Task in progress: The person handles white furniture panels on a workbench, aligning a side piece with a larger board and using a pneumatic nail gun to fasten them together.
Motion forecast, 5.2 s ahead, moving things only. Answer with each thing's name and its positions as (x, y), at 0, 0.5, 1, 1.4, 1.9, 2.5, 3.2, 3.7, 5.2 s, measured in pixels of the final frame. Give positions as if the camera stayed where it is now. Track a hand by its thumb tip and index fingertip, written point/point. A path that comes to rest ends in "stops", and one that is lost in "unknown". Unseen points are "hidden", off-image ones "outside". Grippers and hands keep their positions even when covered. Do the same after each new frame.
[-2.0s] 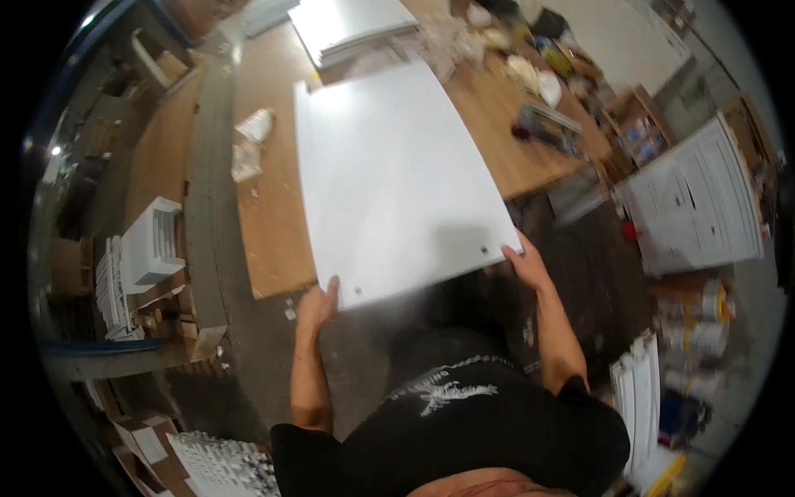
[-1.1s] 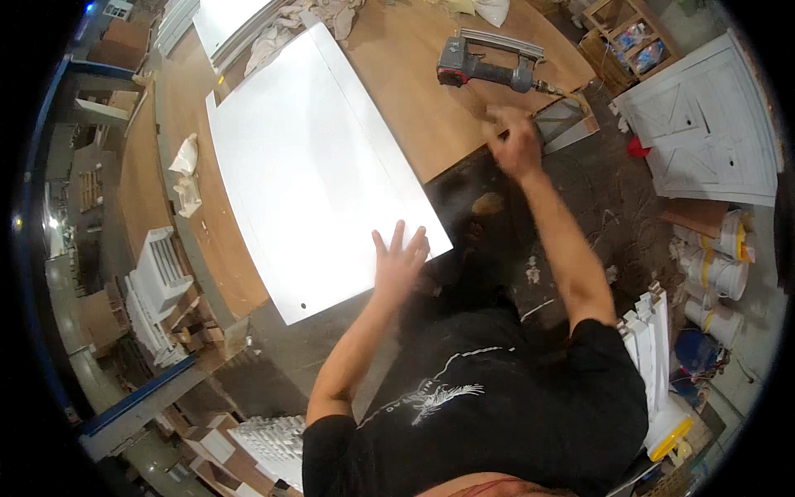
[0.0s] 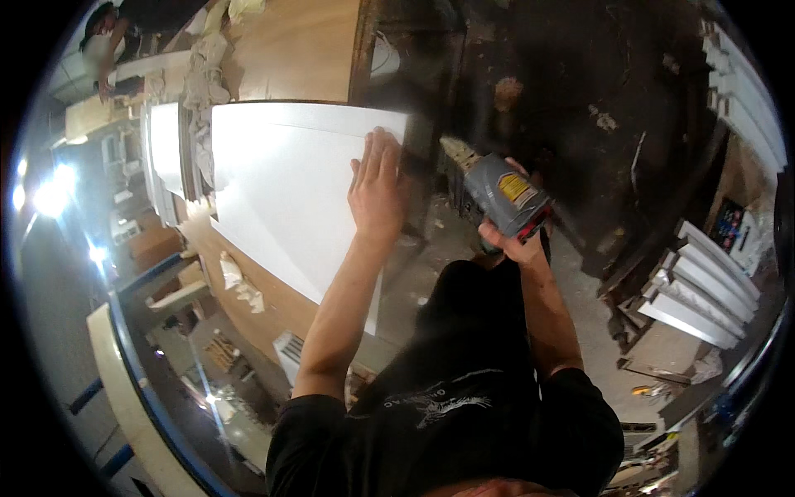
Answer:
white furniture panel with side rails: (298, 186) (328, 176) (325, 177) (323, 175) (302, 194) (320, 212) (338, 237) (338, 244) (320, 218)
gray pneumatic nail gun: (499, 194) (465, 186) (462, 185) (461, 185) (476, 252) (449, 306) (441, 307) (437, 312) (464, 316)
left hand: (396, 174)/(391, 136) (404, 155)/(394, 116) (401, 155)/(392, 118) (401, 155)/(393, 118) (404, 160)/(398, 123) (366, 312)/(345, 303) (377, 300)/(370, 300) (377, 300)/(366, 302) (376, 305)/(363, 301)
right hand: (488, 225)/(506, 169) (449, 220)/(470, 156) (446, 217)/(465, 152) (442, 219)/(466, 152) (468, 283)/(479, 230) (460, 338)/(435, 287) (451, 338)/(427, 289) (448, 339)/(422, 293) (481, 334)/(446, 294)

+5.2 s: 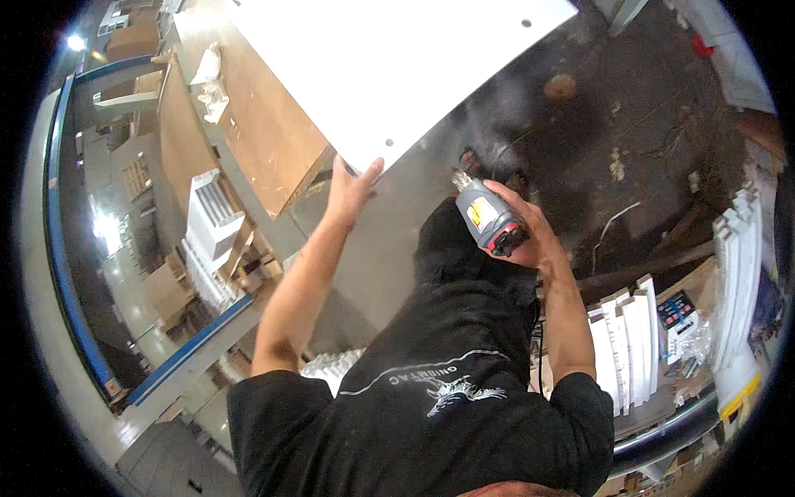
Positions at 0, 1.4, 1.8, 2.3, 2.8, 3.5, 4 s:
white furniture panel with side rails: (385, 37) outside outside hidden hidden hidden (193, 184)
gray pneumatic nail gun: (487, 217) outside stops
left hand: (382, 159)/(356, 151) (364, 156)/(362, 163) (393, 163)/(357, 163) (94, 391)/(80, 361) unknown
right hand: (488, 248)/(489, 183) outside outside unknown

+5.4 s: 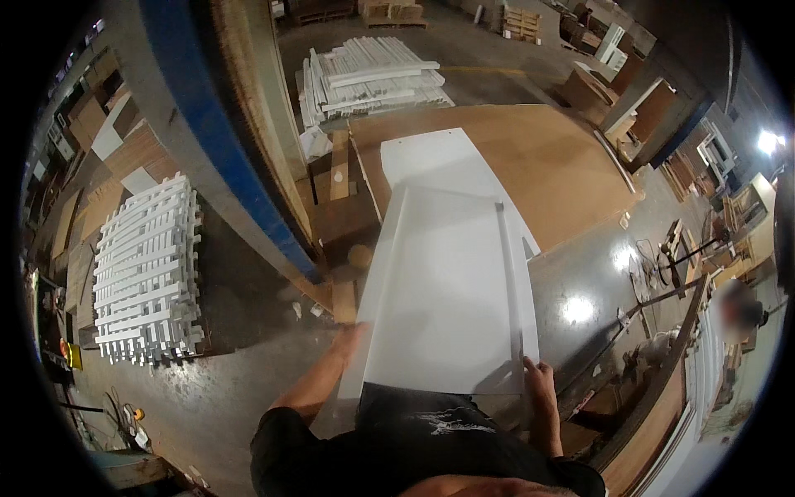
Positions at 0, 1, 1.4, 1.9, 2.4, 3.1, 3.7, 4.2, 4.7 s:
white furniture panel with side rails: (447, 286) (457, 174) (455, 190) (455, 190) (458, 192) hidden hidden hidden hidden
left hand: (366, 326)/(369, 328) (445, 244)/(422, 244) (462, 286)/(444, 286) (468, 279)/(451, 284) (460, 292)/(454, 292) (345, 487)/(348, 484) outside unknown
right hand: (529, 359)/(524, 366) (520, 225)/(524, 216) (529, 252)/(533, 236) (530, 249)/(535, 233) (530, 271)/(538, 257) (396, 336)/(400, 336) (248, 491)/(249, 488) outside outside

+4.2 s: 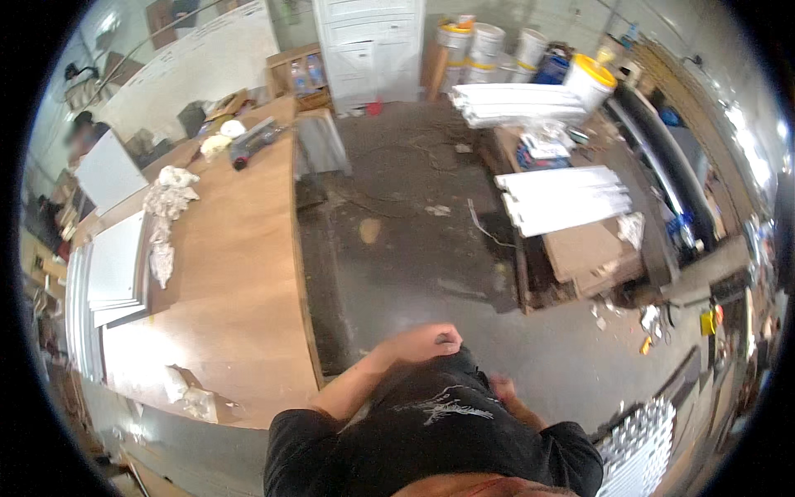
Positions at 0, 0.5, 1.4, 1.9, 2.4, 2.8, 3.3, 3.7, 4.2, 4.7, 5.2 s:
white furniture panel with side rails: (327, 142) (327, 142) (327, 142) (280, 127) (294, 108) (289, 47) (274, 41) (260, 203) (256, 257) (241, 258) (250, 261)
left hand: (452, 347)/(454, 344) (390, 151)/(391, 153) (307, 98)/(294, 105) (280, 101)/(274, 111) (295, 72)/(290, 73) (329, 43)/(318, 41) (366, 40)/(342, 53) (353, 175)/(353, 193) (321, 264)/(328, 274) (310, 295)/(310, 307) (323, 297)/(320, 313)
right hand: (478, 378)/(477, 375) (451, 233)/(449, 236) (419, 123)/(420, 129) (334, 96)/(337, 102) (319, 105)/(326, 117) (292, 71)/(290, 81) (282, 22)/(274, 29) (246, 120)/(238, 125) (253, 165)/(244, 172) (307, 169)/(301, 168) (311, 173)/(302, 169)

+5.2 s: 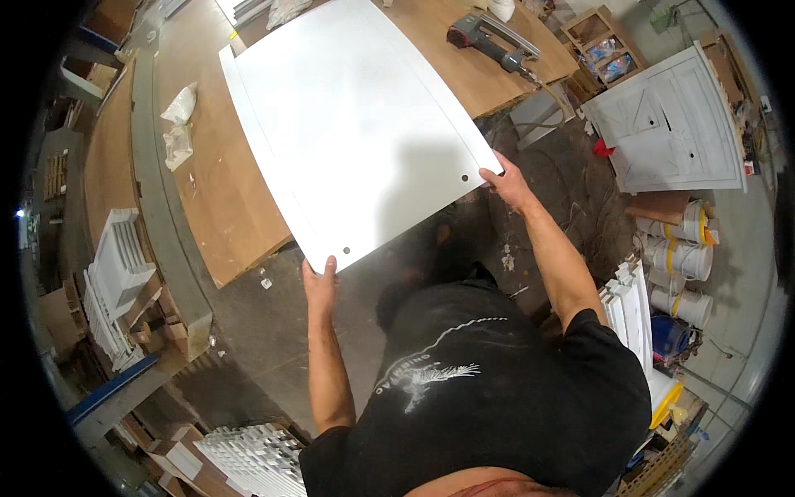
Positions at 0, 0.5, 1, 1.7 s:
gray pneumatic nail gun: (491, 41) (491, 41) (490, 39) (408, 282)
white furniture panel with side rails: (354, 130) (351, 124) (359, 137) (350, 179)
right hand: (481, 171)/(485, 151) (508, 95)/(512, 83) (491, 46)/(494, 19) (409, 311)/(408, 263)

